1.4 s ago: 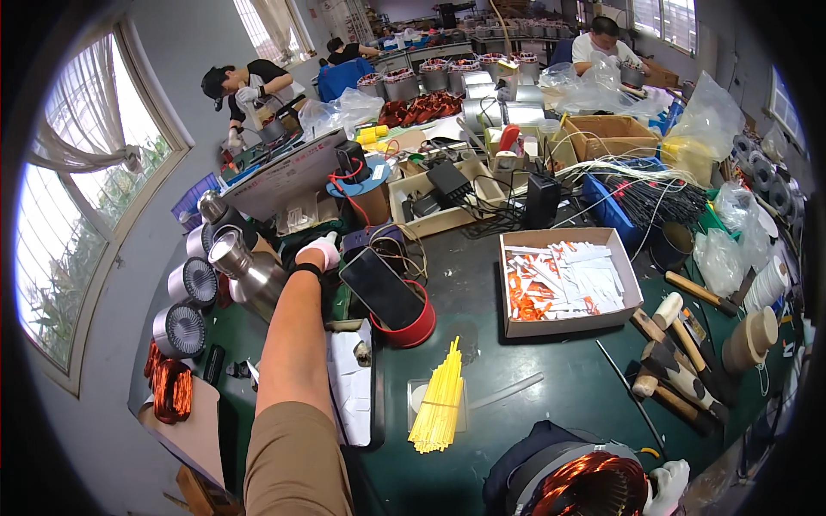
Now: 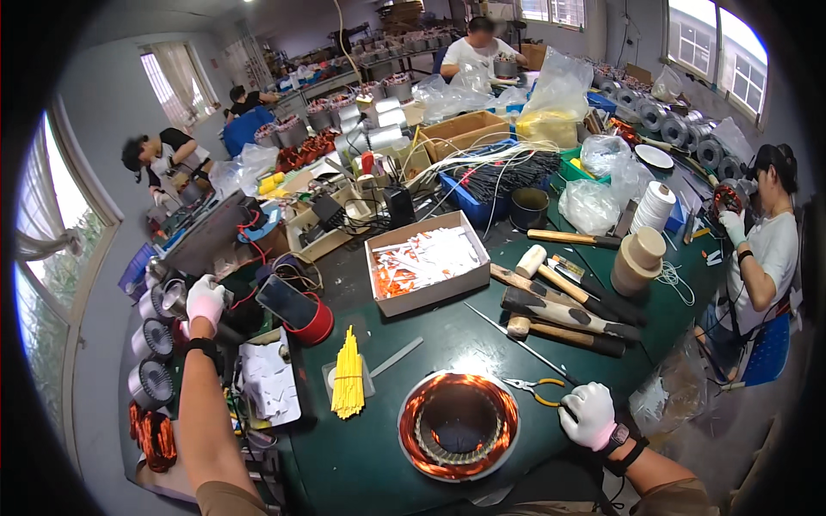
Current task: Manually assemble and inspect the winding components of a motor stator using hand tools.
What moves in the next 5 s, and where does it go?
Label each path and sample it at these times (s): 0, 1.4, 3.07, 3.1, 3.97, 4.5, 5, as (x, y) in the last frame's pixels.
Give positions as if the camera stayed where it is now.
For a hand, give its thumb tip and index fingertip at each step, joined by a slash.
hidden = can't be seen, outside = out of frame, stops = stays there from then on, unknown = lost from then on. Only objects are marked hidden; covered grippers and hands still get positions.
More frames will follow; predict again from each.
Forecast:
motor stator with copper windings: (458, 426) (458, 426) (452, 421) (455, 421) (473, 418) (452, 417) (461, 419)
long metal rod tool: (519, 343) (529, 353) (595, 417) (595, 412) (605, 409) (597, 445) (614, 421)
whitish wrapped block: hidden (351, 469) (513, 422) (517, 421) (544, 449) (509, 443) (505, 418)
left hand: (219, 287)/(214, 281) (358, 478)/(341, 469) (500, 439)/(507, 433) (502, 438)/(509, 432) (519, 464)/(528, 445) (483, 461)/(496, 461) (495, 435)/(504, 428)
right hand: (561, 410)/(568, 409) (576, 359)/(574, 351) (650, 414)/(621, 408) (649, 409)/(621, 403) (621, 412)/(631, 416) (642, 452)/(644, 449) (653, 429)/(652, 414)

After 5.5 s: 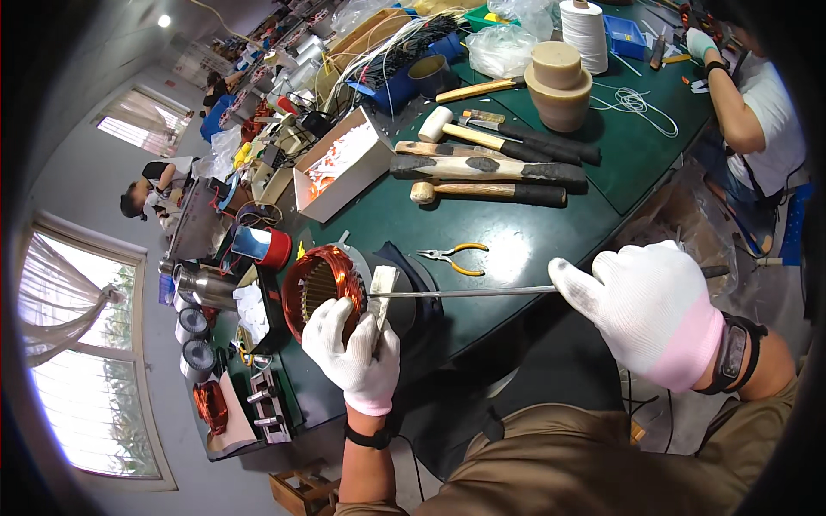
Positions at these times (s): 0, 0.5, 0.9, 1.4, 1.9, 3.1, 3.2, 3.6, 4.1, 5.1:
long metal rod tool: (516, 290) (511, 292) (509, 299) (497, 303) (476, 314) (515, 184) (516, 189) (498, 270) (528, 275) (510, 276)
whitish wrapped block: (379, 299) (379, 300) (385, 303) (394, 299) (387, 290) (374, 286) (371, 290) (387, 300) (381, 282) (386, 293)
left hand: (371, 323)/(372, 314) (374, 323)/(370, 319) (379, 331)/(372, 322) (388, 324)/(386, 321) (385, 314)/(380, 316) (385, 329)/(361, 329) (377, 328)/(351, 323) (396, 328)/(389, 320) (387, 311)/(374, 301) (388, 322)/(375, 320)
right hand: (593, 301)/(570, 273) (602, 312)/(562, 264) (607, 313)/(573, 273) (568, 326)/(542, 299) (517, 334)/(524, 319) (496, 143)/(515, 166) (507, 149)/(526, 172) (531, 274)/(538, 270) (595, 295)/(604, 286) (552, 286)/(581, 278)

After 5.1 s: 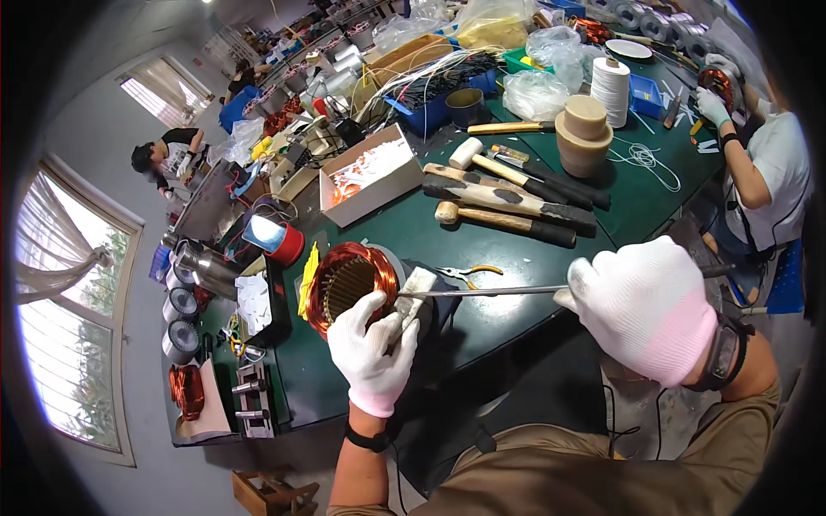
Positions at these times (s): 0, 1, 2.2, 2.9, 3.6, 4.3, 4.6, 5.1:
long metal rod tool: (536, 289) (505, 290) (504, 311) (505, 327) (507, 285) (530, 275) (504, 323) (490, 292)
whitish wrapped block: (410, 298) (409, 311) (407, 303) (404, 301) (417, 304) (413, 297) (413, 303) (429, 353)
left hand: (407, 326)/(398, 321) (390, 339)/(356, 298) (411, 322)/(396, 330) (407, 318)/(401, 324) (391, 336)/(376, 321) (405, 327)/(384, 315) (414, 334)/(409, 325) (407, 365)/(397, 358)
right hand: (569, 300)/(594, 294) (540, 296)/(560, 294) (533, 334)/(553, 321) (526, 351)/(543, 336) (556, 293)/(575, 294) (562, 287)/(570, 290) (540, 346)/(551, 342) (556, 347)/(552, 328)

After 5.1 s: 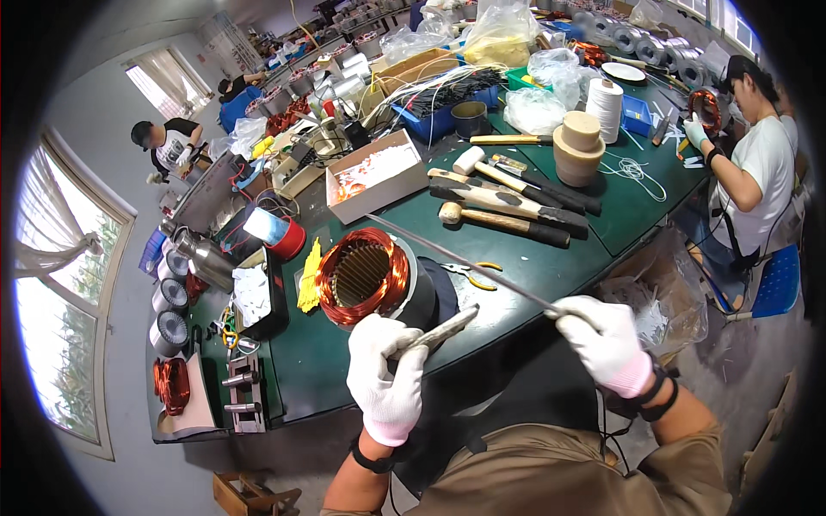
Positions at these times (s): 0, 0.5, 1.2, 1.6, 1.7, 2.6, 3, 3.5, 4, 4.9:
long metal rod tool: (497, 277) (468, 253) (445, 246) (487, 267) (489, 273) (541, 293) (544, 285) (512, 269) (531, 227) (515, 282)
whitish wrapped block: (440, 333) (455, 342) (459, 313) (413, 279) (409, 285) (412, 288) (416, 290) (423, 274) (426, 272) (420, 277)
left hand: (418, 346)/(411, 336) (444, 366)/(425, 335) (427, 335)/(438, 317) (404, 299)/(405, 285) (401, 308)/(400, 293) (409, 315)/(403, 292) (416, 317)/(407, 297) (430, 305)/(418, 284) (426, 318)/(404, 296) (423, 320)/(425, 302)
right hand: (557, 328)/(554, 311) (484, 334)/(477, 330) (484, 311)/(477, 320) (524, 308)/(516, 306) (537, 313)/(530, 306) (587, 309)/(565, 281) (577, 292)/(578, 278) (565, 276)/(547, 263) (550, 195)/(562, 205) (556, 279)/(556, 280)

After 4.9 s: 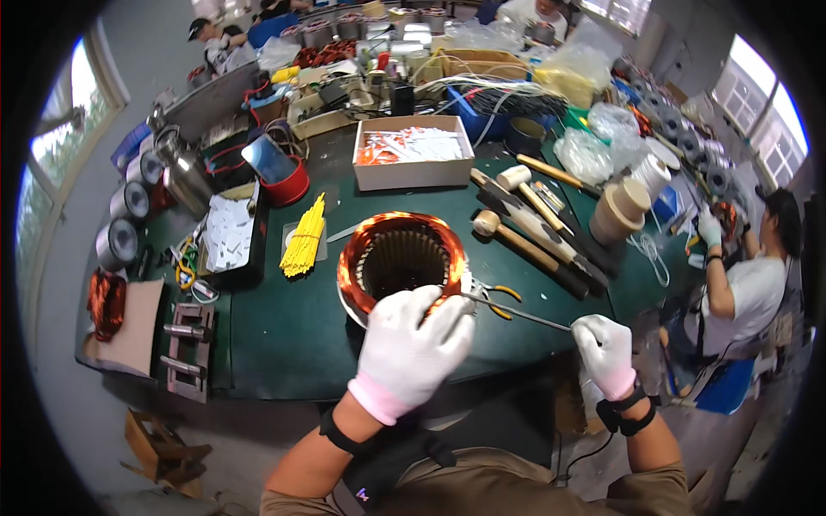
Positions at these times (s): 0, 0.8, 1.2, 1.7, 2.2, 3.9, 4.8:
motor stator with copper windings: (403, 271) (422, 274) (435, 276) (423, 270) (411, 275) (400, 271) (401, 271)
long metal rod tool: (536, 319) (579, 340) (584, 338) (589, 316) (588, 317) (592, 299) (582, 294)
whitish wrapped block: (466, 290) (458, 301) (465, 291) (466, 299) (486, 302) (472, 315) (474, 316)
left hand: (452, 338)/(465, 321) (438, 326)/(448, 309) (457, 313)/(469, 298) (455, 326)/(466, 310) (466, 332)/(474, 315) (451, 338)/(418, 328) (450, 342)/(421, 327)
right hand: (577, 330)/(575, 330) (604, 359)/(607, 357) (605, 352)/(617, 354) (612, 332)/(628, 329) (641, 328)/(657, 320) (620, 309)/(630, 313) (600, 301)/(607, 303)

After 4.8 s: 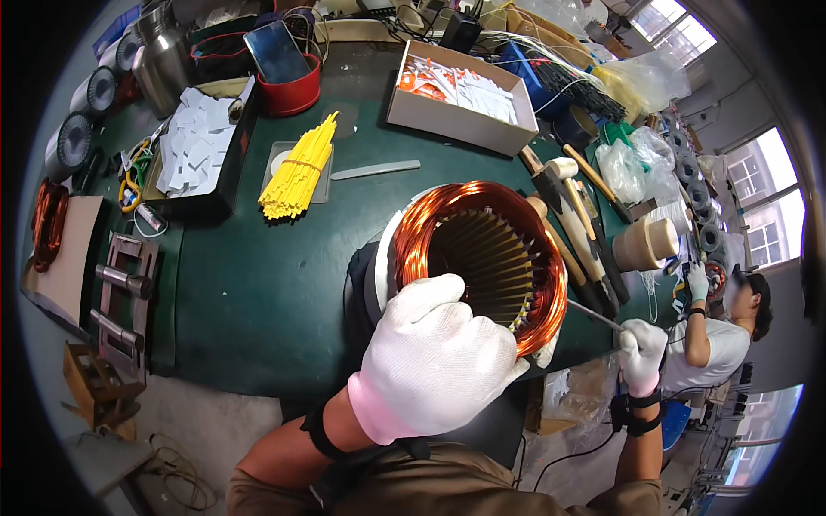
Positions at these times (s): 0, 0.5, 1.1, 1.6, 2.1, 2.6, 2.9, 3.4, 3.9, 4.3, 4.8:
motor stator with copper windings: (474, 268) (479, 271) (476, 270) (497, 283) (499, 282) (497, 277) (491, 276) (494, 278) (492, 282) (479, 279) (475, 275)
long metal rod tool: (600, 319) (586, 317) (552, 377) (585, 384) (599, 389) (619, 378) (622, 383) (635, 397) (626, 394) (595, 354) (577, 305)
whitish wrapped block: (547, 348) (546, 354) (518, 341) (530, 311) (506, 321) (521, 315) (514, 324) (522, 324) (536, 332) (542, 323) (549, 319)
left hand: (499, 367)/(480, 350) (500, 367)/(492, 348) (473, 364)/(500, 370) (495, 335)/(530, 331) (477, 340)/(503, 341) (493, 340)/(520, 335) (486, 346)/(511, 345) (496, 346)/(517, 346) (510, 353)/(528, 353) (517, 347)/(535, 342) (480, 370)/(482, 344)
right hand: (618, 333)/(621, 335) (592, 333)/(590, 334) (579, 406)/(579, 406) (602, 411)/(602, 408) (609, 409)/(615, 408) (626, 396)/(637, 398) (627, 400)/(639, 401) (638, 415)/(657, 416) (639, 423)/(661, 419) (615, 377)/(631, 384) (611, 318)/(614, 324)

